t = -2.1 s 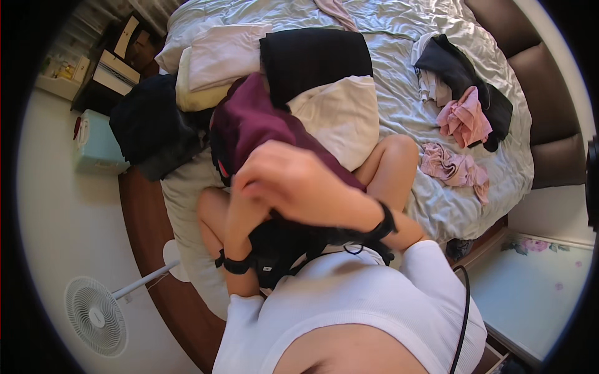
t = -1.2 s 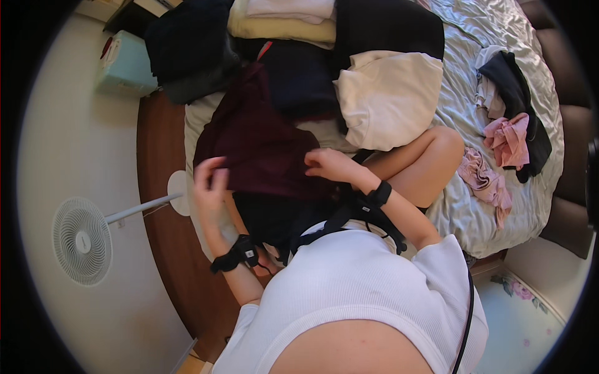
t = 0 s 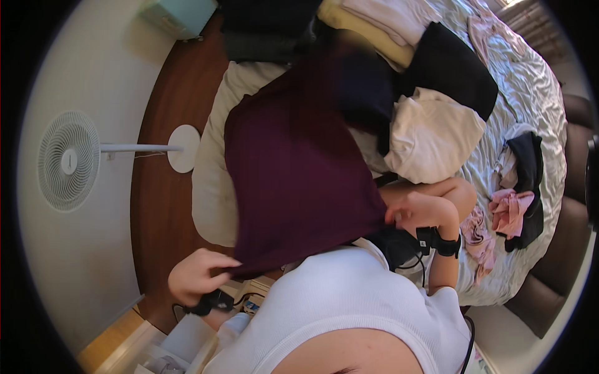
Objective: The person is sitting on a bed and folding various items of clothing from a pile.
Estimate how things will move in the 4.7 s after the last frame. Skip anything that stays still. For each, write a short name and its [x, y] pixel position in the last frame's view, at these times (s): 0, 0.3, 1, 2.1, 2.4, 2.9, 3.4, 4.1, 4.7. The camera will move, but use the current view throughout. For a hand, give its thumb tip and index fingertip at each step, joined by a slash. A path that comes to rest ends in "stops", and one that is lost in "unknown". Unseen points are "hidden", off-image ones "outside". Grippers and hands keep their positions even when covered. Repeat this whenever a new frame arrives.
maroon knit top: [295, 173] [284, 163] [291, 156] [399, 272] [446, 175] [415, 106] [414, 108] [409, 107] [418, 114]
left hand: [222, 272]/[236, 263] [215, 153]/[217, 149] [242, 114]/[242, 115] [136, 197]/[131, 219] [288, 38]/[293, 19] [365, 58]/[342, 40] [345, 43]/[334, 44] [326, 25]/[319, 30] [362, 147]/[348, 141]
right hand: [403, 210]/[392, 204] [349, 100]/[352, 93] [278, 99]/[276, 97] [520, 296]/[523, 294] [534, 219]/[546, 223] [473, 130]/[477, 148] [470, 138]/[463, 140] [470, 141]/[463, 134] [452, 169]/[453, 167]

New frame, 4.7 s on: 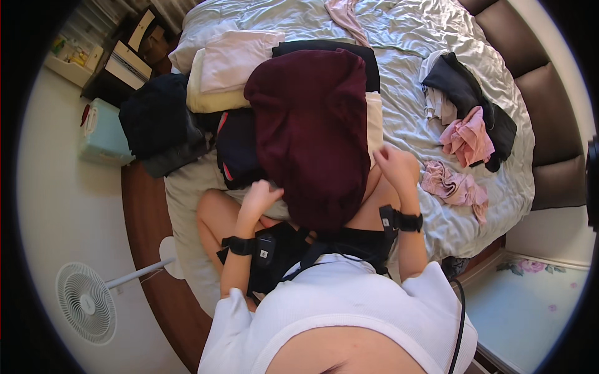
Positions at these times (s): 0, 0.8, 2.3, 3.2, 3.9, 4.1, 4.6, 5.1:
maroon knit top: [312, 131] [312, 152] [311, 78] [259, 119] [241, 135] stops
left hand: [284, 189]/[273, 191] [270, 207]/[271, 203] [247, 72]/[243, 73] [228, 132]/[226, 127] [218, 136]/[206, 127] [242, 121]/[234, 111] [428, 134]/[426, 122] [439, 130]/[434, 132]
right hand: [372, 153]/[374, 150] [371, 197]/[371, 186] [370, 51]/[374, 48] [290, 123]/[294, 102] [295, 232]/[300, 230] [299, 249]/[299, 249] [287, 256]/[287, 257] [381, 189]/[371, 188]

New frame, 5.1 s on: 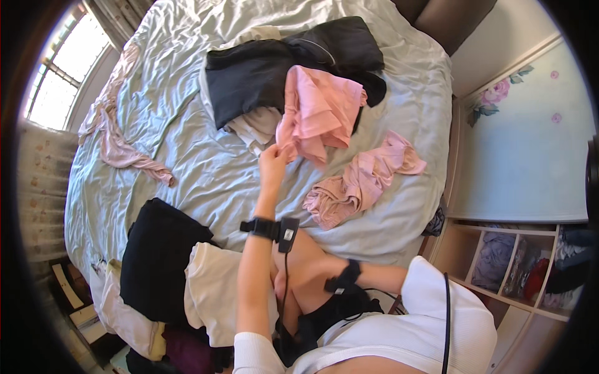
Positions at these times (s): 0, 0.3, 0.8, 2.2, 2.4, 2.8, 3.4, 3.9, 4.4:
pink printed T-shirt: [318, 112] [281, 172] [219, 311] outside outside hidden [177, 370] [195, 319] [203, 352]
left hand: [289, 149]/[287, 154] [228, 188]/[247, 182] [217, 306]/[179, 294] [201, 321]/[149, 314] [184, 307]/[175, 295] outside unknown
right hand: [294, 289]/[287, 294] [288, 207]/[305, 172] outside/[244, 358] unknown

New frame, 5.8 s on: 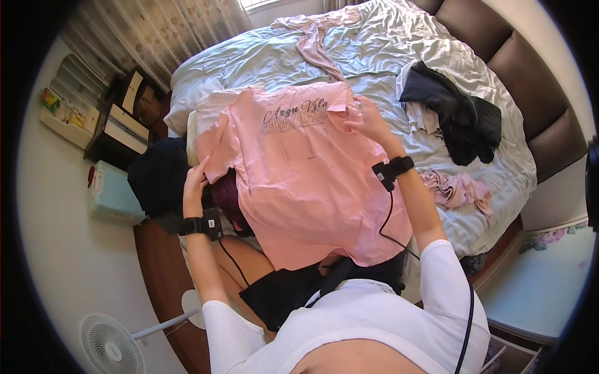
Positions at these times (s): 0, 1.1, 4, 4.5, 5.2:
pink printed T-shirt: [309, 173] [313, 174] [316, 180] [309, 158] [297, 124]
left hand: [207, 157]/[208, 162] [261, 119]/[260, 118] [256, 240]/[257, 240] [268, 234]/[241, 205] [198, 138]/[201, 137]
right hand: [348, 122]/[356, 100] [347, 119]/[356, 103] [415, 209]/[407, 207] [405, 173]/[400, 167] [416, 123]/[412, 114]

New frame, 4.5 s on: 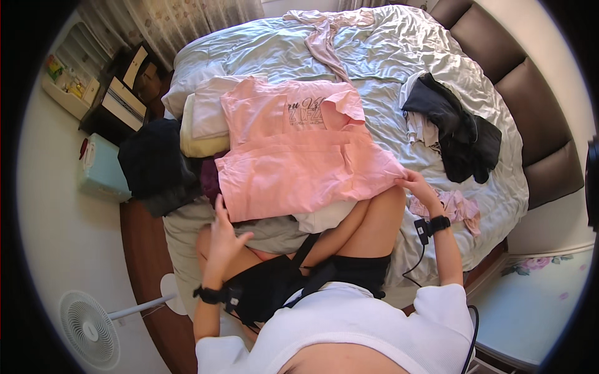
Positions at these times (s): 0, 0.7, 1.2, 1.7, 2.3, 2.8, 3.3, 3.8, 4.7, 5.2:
pink printed T-shirt: [301, 154] [294, 121] [290, 116] [295, 109] [266, 103] [252, 88] [215, 107] [207, 113] stops
white long-sleeved sweatshirt: [420, 128] [420, 128] [420, 128] [420, 128] [420, 128] [420, 128] [420, 128] [420, 128] [422, 122] [399, 137]
left hand: [252, 229]/[227, 196] [191, 122]/[194, 121] [227, 106]/[209, 102] [227, 114]/[229, 116] [234, 102]/[239, 102] [222, 94]/[208, 80] [199, 111]/[176, 100] [328, 184]/[319, 150] [331, 185]/[315, 154] [341, 187]/[330, 153]
right hand: [397, 181]/[393, 175] [415, 133]/[413, 124] [360, 112]/[368, 120] [367, 103]/[373, 101] [240, 135]/[236, 122] [275, 91]/[283, 89] [352, 288]/[350, 286] [361, 304]/[356, 302] [416, 125]/[421, 127] [391, 216]/[383, 213]

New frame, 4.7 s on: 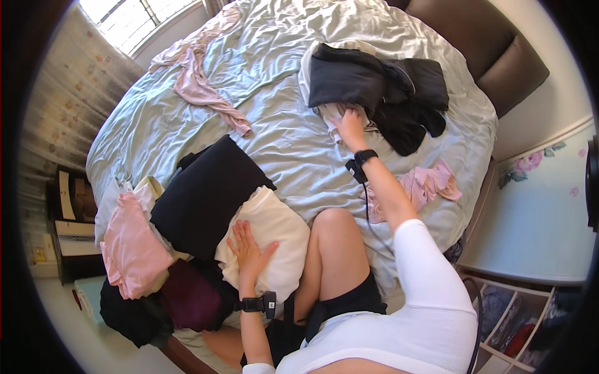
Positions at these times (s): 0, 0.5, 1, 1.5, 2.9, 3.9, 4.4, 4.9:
white long-sleeved sweatshirt: [339, 117] [309, 189] [280, 332] [245, 319] [259, 313] outside [144, 329] [128, 304]
left hand: [277, 245]/[244, 223] [286, 246]/[254, 223] [265, 329]/[264, 315] [188, 351]/[183, 337] [247, 353]/[244, 343] unknown
right hand: [336, 117]/[344, 115] [348, 266]/[337, 267] [351, 272]/[348, 259] [297, 328]/[269, 310] [296, 269]/[290, 243] unknown

